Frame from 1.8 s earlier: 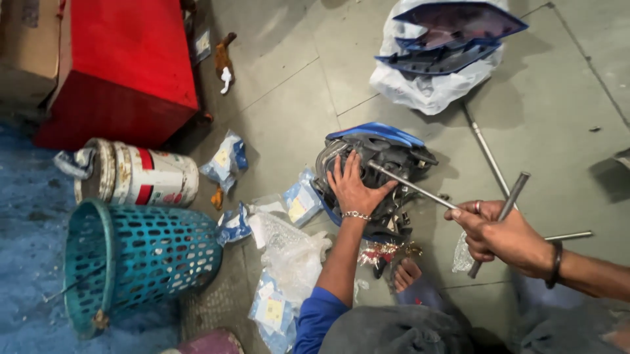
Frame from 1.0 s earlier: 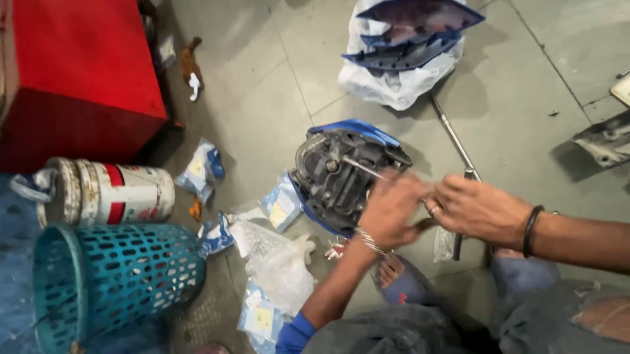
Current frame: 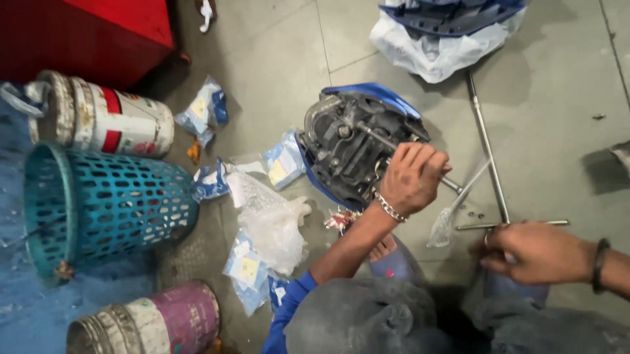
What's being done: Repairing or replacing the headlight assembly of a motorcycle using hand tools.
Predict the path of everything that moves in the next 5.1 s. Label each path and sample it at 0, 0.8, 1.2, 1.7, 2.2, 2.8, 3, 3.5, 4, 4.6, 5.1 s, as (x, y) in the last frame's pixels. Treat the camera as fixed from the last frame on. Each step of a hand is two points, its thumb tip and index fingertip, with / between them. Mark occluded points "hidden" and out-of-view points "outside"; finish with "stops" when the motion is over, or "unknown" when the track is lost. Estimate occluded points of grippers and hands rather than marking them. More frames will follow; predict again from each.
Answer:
blue and black motorcycle headlight assembly: (360, 146) (360, 146) (360, 146) (360, 146) (360, 146) (360, 146) (360, 146) (361, 138) (363, 144) (410, 159) (377, 140)
shorter steel T-handle socket wrench: (411, 159) (408, 156) (408, 157) (406, 151) (430, 173) (533, 188) (547, 194) (577, 210) (559, 205) stops
left hand: (450, 167)/(445, 156) (449, 168)/(448, 159) (445, 171)/(452, 161) (451, 167)/(456, 154) (482, 218)/(487, 207) (426, 151)/(440, 138) (360, 134)/(366, 114) (325, 113)/(289, 109) (330, 125)/(312, 123) (419, 172)/(381, 140) (334, 125)/(321, 120)
right hand: (488, 274)/(471, 262) (554, 277)/(555, 269) (490, 246)/(483, 239) (544, 286)/(542, 289) (491, 201)/(487, 188) (509, 193)/(500, 201) (539, 186)/(534, 197) (565, 201)/(565, 214) (526, 193)/(542, 178) (460, 164)/(442, 164) (480, 183)/(472, 171)

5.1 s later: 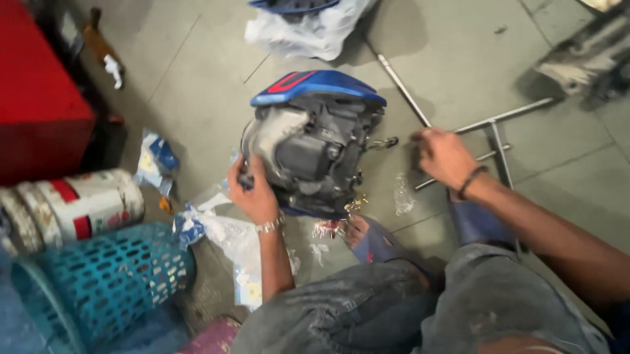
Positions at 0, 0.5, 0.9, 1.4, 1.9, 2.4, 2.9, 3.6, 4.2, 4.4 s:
blue and black motorcycle headlight assembly: (311, 146) (297, 145) (291, 144) (289, 144) (301, 143) (297, 145) (295, 153) (292, 148) (298, 152) (298, 151)
long steel T-handle socket wrench: (409, 100) (409, 100) (409, 100) (409, 100) (409, 100) (409, 100) (405, 88) (429, 168) (421, 174) (415, 179)
left hand: (256, 159)/(243, 157) (246, 164)/(234, 159) (282, 171)/(256, 167) (315, 171)/(270, 169) (317, 177)/(274, 170) (312, 175)/(268, 169) (312, 179)/(257, 169) (345, 135)/(317, 93) (347, 135)/(320, 96) (350, 134)/(318, 96)
right hand: (426, 147)/(416, 136) (376, 164)/(379, 149) (337, 137)/(340, 121) (338, 126)/(344, 93) (341, 122)/(368, 122) (453, 146)/(463, 134) (434, 153)/(454, 143) (518, 214)/(492, 215) (492, 215)/(471, 218) (476, 228)/(465, 216)

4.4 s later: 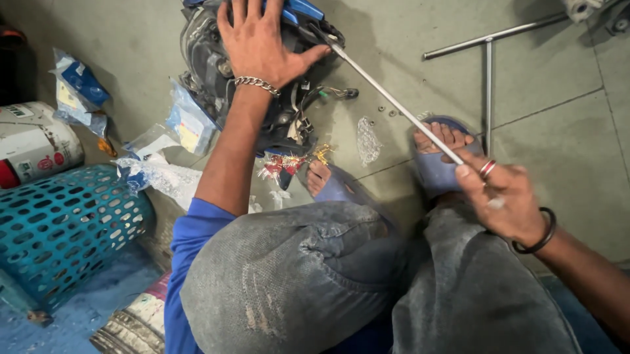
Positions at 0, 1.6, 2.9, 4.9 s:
long steel T-handle socket wrench: (402, 108) (401, 107) (423, 93) (426, 61)
right hand: (463, 167)/(451, 154) (459, 164)/(465, 146) (489, 143)/(469, 165) (450, 113)/(485, 99)

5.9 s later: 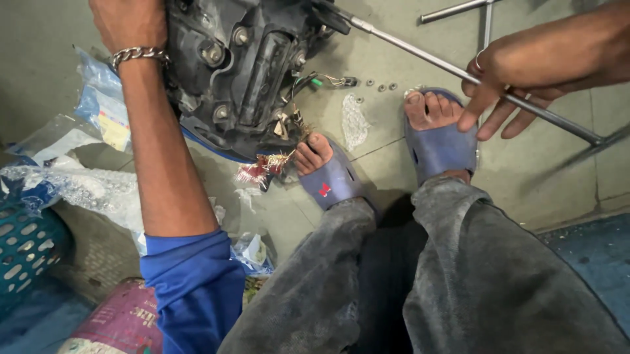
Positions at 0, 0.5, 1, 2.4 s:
blue and black motorcycle headlight assembly: (241, 67) (241, 66) (240, 64) (224, 73)
long steel T-handle socket wrench: (461, 73) (467, 71) (450, 75) (452, 83)
left hand: outside outside outside (359, 60)/(301, 16)
right hand: (462, 106)/(478, 107) (472, 126)/(510, 87) (472, 85)/(469, 99) (470, 120)/(480, 109)

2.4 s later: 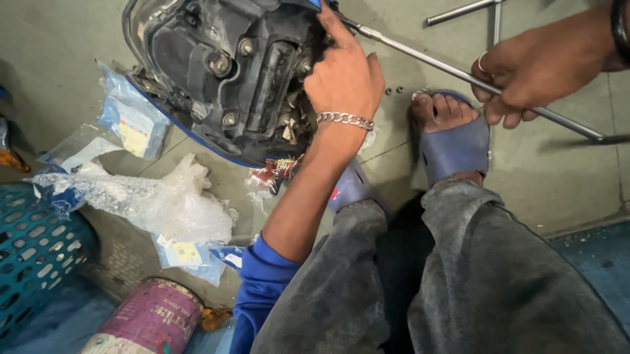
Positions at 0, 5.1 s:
long steel T-handle socket wrench: (467, 77) (357, 72)
left hand: (371, 55)/(312, 12) (214, 17)/(197, 21)
right hand: (485, 115)/(495, 103) (416, 113)/(404, 114)

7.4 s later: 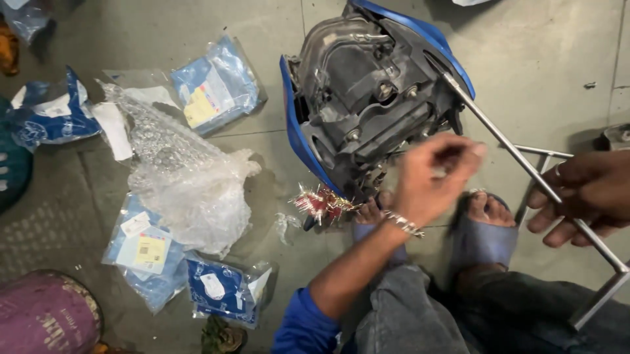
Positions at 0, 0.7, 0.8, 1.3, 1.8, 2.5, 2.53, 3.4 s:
long steel T-handle socket wrench: (532, 172) (532, 169) (531, 172) (533, 174) (535, 175) (539, 168) (539, 168) (542, 183)
left hand: (475, 147)/(469, 145) (507, 135)/(519, 132) (511, 139)/(526, 131) (495, 130)/(513, 129) (497, 130)/(496, 138) (502, 125)/(502, 131) (500, 125)/(505, 130) (496, 123)/(498, 125)
right hand: (563, 210)/(546, 205) (566, 208)/(555, 205) (564, 212)/(560, 206) (565, 212)/(543, 202) (550, 216)/(552, 205) (536, 212)/(559, 200) (534, 210)/(556, 199) (541, 205)/(547, 202)

